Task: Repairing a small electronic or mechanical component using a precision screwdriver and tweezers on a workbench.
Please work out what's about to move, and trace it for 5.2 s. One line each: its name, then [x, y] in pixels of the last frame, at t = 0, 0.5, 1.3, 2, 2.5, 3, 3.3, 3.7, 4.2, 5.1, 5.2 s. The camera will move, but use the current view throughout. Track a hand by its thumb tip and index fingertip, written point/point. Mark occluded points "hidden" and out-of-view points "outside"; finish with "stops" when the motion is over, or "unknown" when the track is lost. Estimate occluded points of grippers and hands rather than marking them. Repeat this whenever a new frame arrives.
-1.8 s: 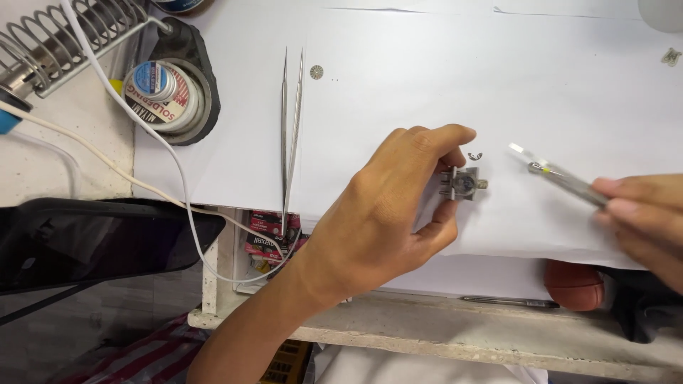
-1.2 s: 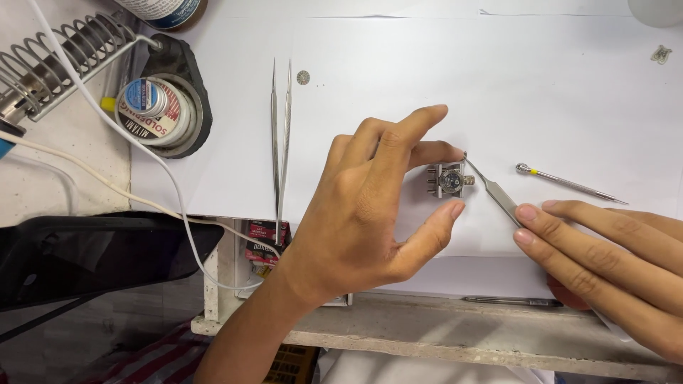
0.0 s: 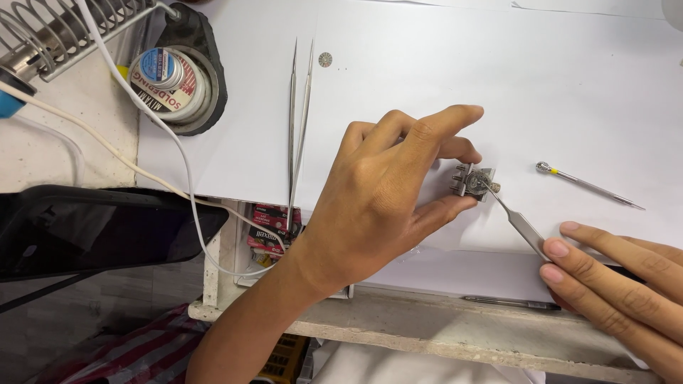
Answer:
steel tweezers with wide flat handle: [542, 249] [538, 249] [544, 246] [564, 219] [607, 194] [646, 172] [624, 132] stops
precision screwdriver with yellow band: [589, 186] [589, 186] [589, 186] [589, 186] [589, 186] [589, 186] [589, 186] [671, 169] [594, 149] [370, 11] [366, 12]
small curved metal watch part: [480, 179] [480, 183] [481, 183] [500, 161] stops
left hand: [477, 195]/[472, 119] [481, 197]/[474, 124] [483, 197]/[474, 125] [491, 206]/[477, 126] [467, 199]/[481, 146] [481, 211]/[468, 183] [485, 212]/[465, 181] [486, 203]/[472, 181] [494, 209]/[475, 169] [525, 336]/[477, 340] [522, 323]/[475, 333]
right hand: [580, 303]/[545, 266] [583, 312]/[541, 270] [580, 364]/[549, 267] [580, 283]/[577, 242] unknown

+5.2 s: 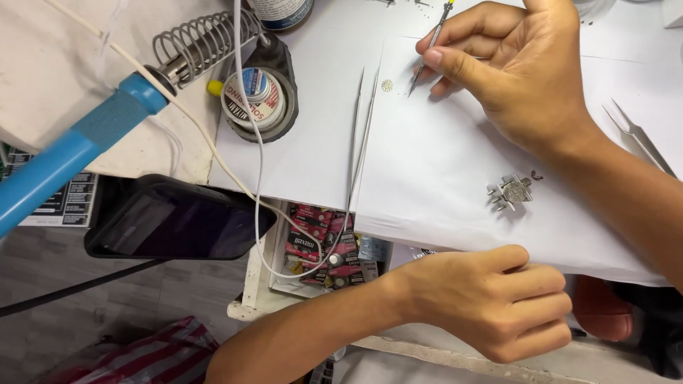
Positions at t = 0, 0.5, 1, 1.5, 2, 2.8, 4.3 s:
steel tweezers with wide flat handle: [653, 151] [653, 151] [653, 151] [653, 151] outside [536, 38] [528, 41]
precision screwdriver with yellow band: [432, 42] [430, 41] [529, 70] [605, 168] stops
metal holder with watch movement: [513, 192] [513, 192] [513, 192] [520, 196] [520, 192] [526, 192] [527, 195]
left hand: [569, 314]/[519, 327] [569, 314]/[524, 327] [573, 301]/[527, 317] [542, 196]/[525, 178] [528, 193]/[518, 170] [512, 188]/[509, 169] [506, 183]/[509, 167]
right hand: [424, 52]/[465, 17] [419, 53]/[442, 48] [537, 77]/[531, 22] [655, 190]/[667, 129] outside [447, 82]/[452, 60] [441, 83]/[448, 66]

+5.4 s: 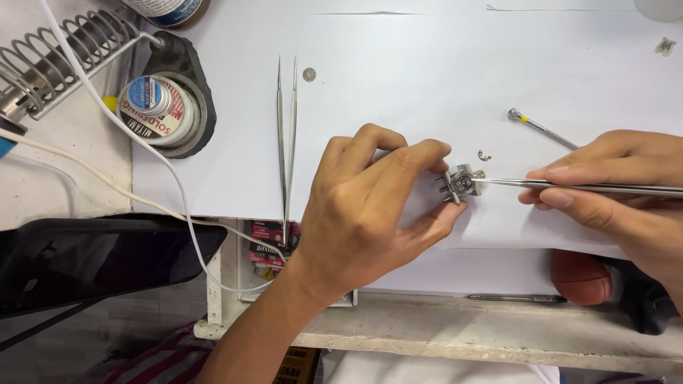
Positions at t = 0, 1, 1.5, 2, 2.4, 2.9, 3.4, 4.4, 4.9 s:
steel tweezers with wide flat handle: [598, 187] [587, 186] [592, 179] [585, 178] [579, 177] [576, 180] [581, 182] [573, 144] [571, 142]
left hand: [458, 182]/[440, 156] [448, 181]/[439, 159] [449, 181]/[440, 158] [452, 184]/[437, 163] [447, 178]/[435, 156] [444, 174]/[434, 157] [444, 174]/[435, 158] [439, 186]/[438, 147] [442, 187]/[439, 148]
right hand: [549, 195]/[542, 182] [535, 194]/[522, 179] [561, 188]/[551, 168] unknown

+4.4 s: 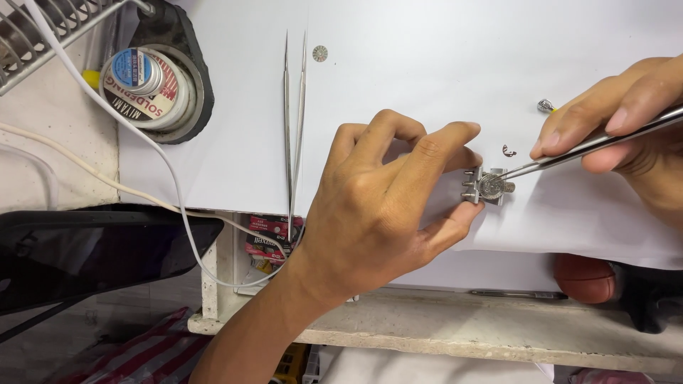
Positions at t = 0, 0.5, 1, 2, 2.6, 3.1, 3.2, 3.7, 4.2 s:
steel tweezers with wide flat handle: [608, 140] [606, 137] [628, 174] [573, 270] [565, 267] [571, 270] [572, 269] [573, 270] [564, 267]
small curved metal watch part: [508, 151] [508, 151] [508, 151] [517, 147] [515, 148] [520, 148] [521, 146] [523, 145] [510, 180]
left hand: [464, 181]/[469, 138] [467, 183]/[470, 140] [466, 181]/[470, 149] [507, 240]/[515, 105] [512, 251]/[516, 102] [505, 248]/[512, 97] [507, 246]/[510, 98] [507, 244]/[513, 96] [481, 211]/[493, 97]
right hand: [601, 155]/[616, 124] [607, 147]/[617, 119] [622, 199]/[639, 164] [566, 330]/[540, 224] [557, 252]/[538, 217] [610, 365]/[539, 228] [623, 363]/[536, 226] [630, 374]/[537, 228] outside/[543, 261]

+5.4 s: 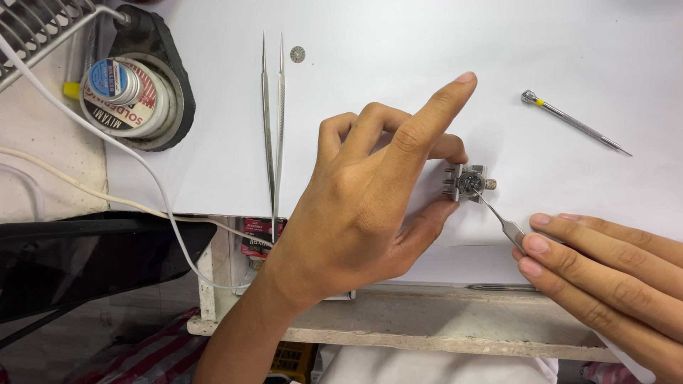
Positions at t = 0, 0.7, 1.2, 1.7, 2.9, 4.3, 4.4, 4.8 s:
steel tweezers with wide flat handle: [536, 259] [547, 254] [606, 190] [597, 177] [592, 174] [592, 219] stops
small curved metal watch part: [475, 186] [482, 195] [490, 176] [484, 177] [482, 178] [477, 187] stops
left hand: [448, 193]/[460, 96] [446, 190]/[458, 95] [456, 196]/[470, 104] [465, 199]/[467, 111] [468, 202]/[467, 110] [471, 186]/[469, 113] stops
right hand: outside/[523, 261] outside/[551, 264] [612, 194]/[594, 181] [607, 174]/[593, 159] [602, 171]/[588, 156] [571, 224]/[584, 211] stops

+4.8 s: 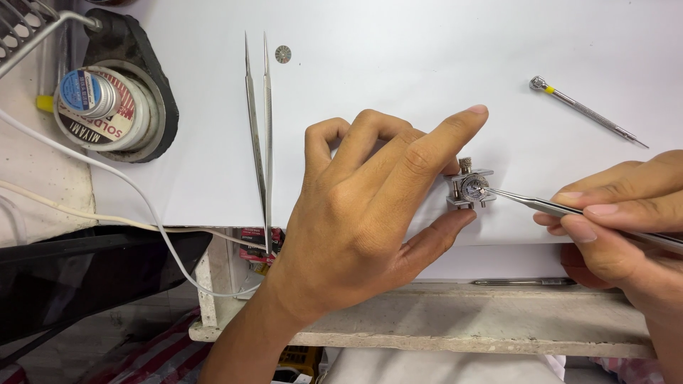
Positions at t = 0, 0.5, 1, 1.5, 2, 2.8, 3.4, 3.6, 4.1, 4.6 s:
left hand: [470, 193]/[469, 116] [466, 181]/[473, 190] [466, 179]/[468, 194] [463, 179]/[468, 194] [447, 173]/[470, 192] [444, 171]/[470, 194] stops
right hand: [578, 226]/[593, 212] [593, 220]/[608, 210] [589, 223]/[605, 214] [592, 223]/[606, 212] [596, 224]/[610, 213] [598, 225]/[610, 212] [597, 228]/[608, 215] [597, 228]/[610, 214] [604, 232]/[618, 210] [609, 229]/[618, 207]

